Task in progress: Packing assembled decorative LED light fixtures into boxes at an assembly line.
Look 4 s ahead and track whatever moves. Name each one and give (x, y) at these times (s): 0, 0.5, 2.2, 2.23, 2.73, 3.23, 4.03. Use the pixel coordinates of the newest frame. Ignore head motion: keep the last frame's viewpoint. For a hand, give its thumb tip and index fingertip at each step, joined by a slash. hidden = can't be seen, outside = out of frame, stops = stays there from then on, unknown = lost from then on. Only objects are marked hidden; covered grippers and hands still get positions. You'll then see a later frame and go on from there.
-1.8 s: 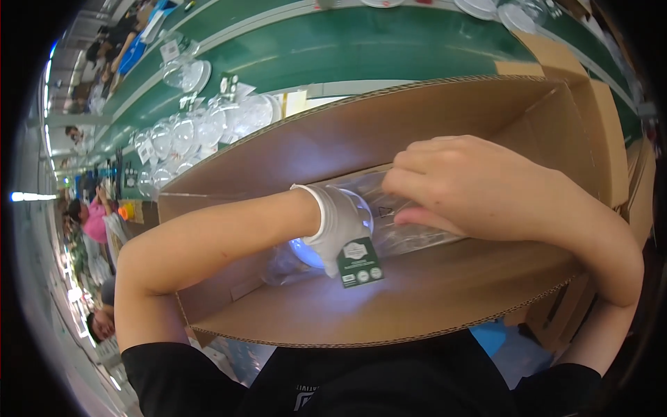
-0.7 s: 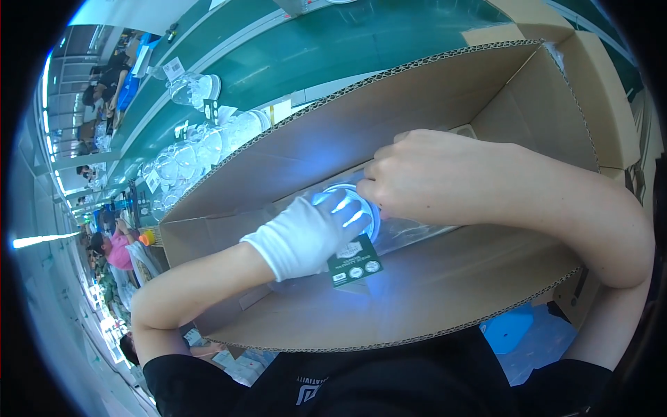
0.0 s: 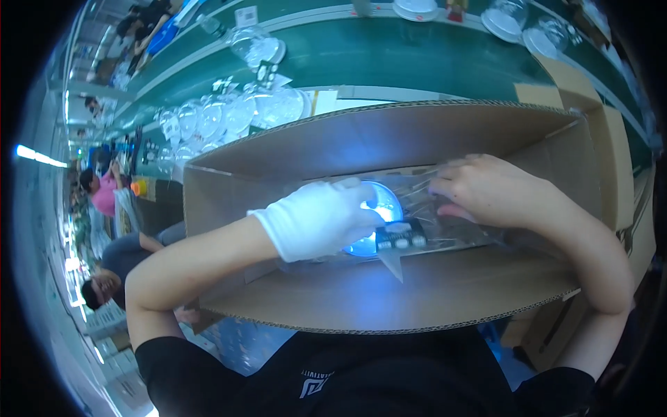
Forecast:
clear LED dome light with green tag: (367, 217) (373, 225) (309, 232) (311, 229) (313, 216) (317, 220) (317, 226)
clear plastic bag: (432, 214) (385, 235) (364, 252) (367, 251) (282, 269) stops
left hand: (360, 232)/(373, 222) (379, 235)/(375, 211) (290, 223)/(307, 202) (292, 218)/(307, 197) (294, 195)/(300, 178) (294, 208)/(304, 193) (292, 224)/(296, 202)
right hand: (446, 212)/(450, 193) (454, 206)/(453, 186) (391, 213)/(375, 203) (390, 214)/(379, 204) (311, 269)/(314, 242) (301, 279)/(286, 262) (402, 223)/(382, 207)

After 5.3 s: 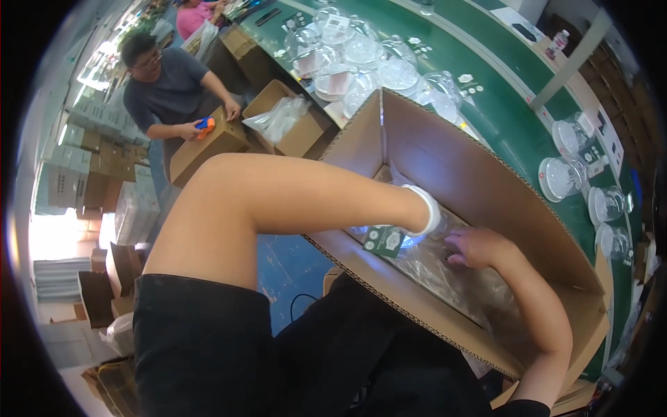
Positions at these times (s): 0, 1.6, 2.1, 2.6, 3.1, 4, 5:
clear LED dome light with green tag: (394, 229) (359, 209) (414, 225) stops
clear LED dome light with green tag: (563, 176) (585, 213) (583, 231) (572, 280) (490, 263) (477, 261) (614, 235)
clear plastic bag: (459, 276) (430, 265) stops
left hand: (405, 225)/(410, 221) (338, 198)/(355, 193) (471, 188)/(465, 186) (569, 209)/(595, 197) (512, 272)/(525, 241) (506, 276)/(512, 270) unknown
right hand: (450, 260)/(448, 241) (609, 211)/(611, 203) unknown

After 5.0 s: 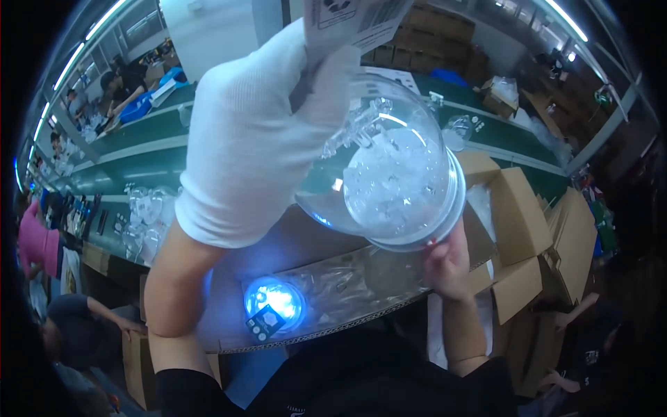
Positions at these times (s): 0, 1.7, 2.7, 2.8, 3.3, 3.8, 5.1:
clear LED dome light with green tag: (384, 167) (391, 174) (268, 213) (265, 211) (368, 223) (324, 258) (320, 292)
left hand: (353, 67)/(351, 57) (239, 219)/(252, 174) (192, 165)/(219, 151) (181, 164)/(199, 151) (294, 170)/(291, 191) (325, 244)/(316, 245) (319, 303)/(315, 298)
right hand: (435, 260)/(438, 188) (472, 209)/(443, 186) (277, 332)/(335, 237) (294, 329)/(365, 223) (481, 222)/(445, 207) (414, 257)/(411, 262) (359, 268)/(351, 264)

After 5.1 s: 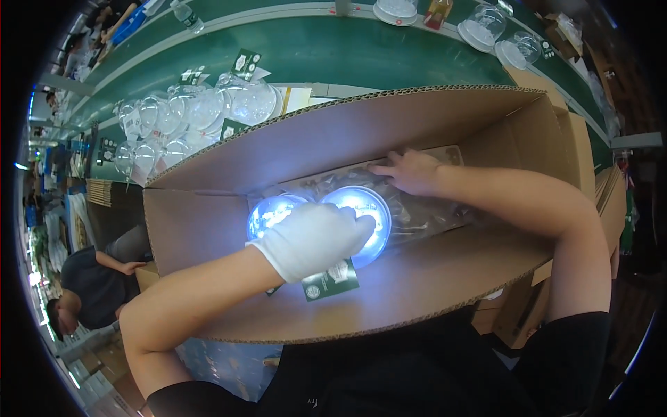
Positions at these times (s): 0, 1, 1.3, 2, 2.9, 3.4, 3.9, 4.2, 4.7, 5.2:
clear LED dome light with green tag: (353, 222) (364, 209) stops
clear plastic bag: (419, 208) (419, 208) (423, 196) (437, 190) (430, 193) (436, 189) stops
left hand: (352, 239)/(347, 231) (365, 226)/(361, 219) (362, 227)/(357, 222) (378, 224)/(369, 212) (378, 196)/(379, 189) (372, 215)/(388, 179) (283, 60)/(292, 67) (237, 86)/(239, 71) (237, 135)/(232, 131) (223, 168)/(220, 151)
right hand: (398, 181)/(388, 175) (436, 179)/(420, 159) (437, 213)/(433, 203) (461, 188)/(471, 174) (422, 173)/(421, 156) (497, 156)/(488, 122) (517, 229)/(516, 204) (519, 231)/(520, 211) (525, 230)/(521, 208) (527, 225)/(521, 204)

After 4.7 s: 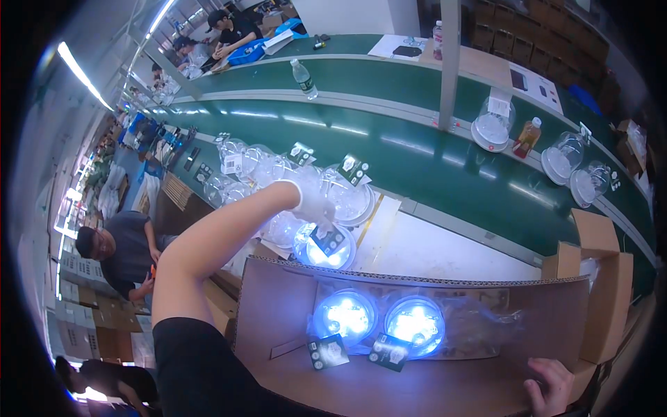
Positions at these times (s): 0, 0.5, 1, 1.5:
clear LED dome light with green tag: (323, 245) (326, 246) (300, 234) (176, 352)
left hand: (329, 228)/(326, 219) (308, 250)/(310, 233) (271, 212)/(275, 201) (95, 140)/(110, 122)
right hand: (529, 380)/(533, 362) (532, 377)/(534, 360) (521, 389)/(532, 381) (521, 384)/(530, 364)

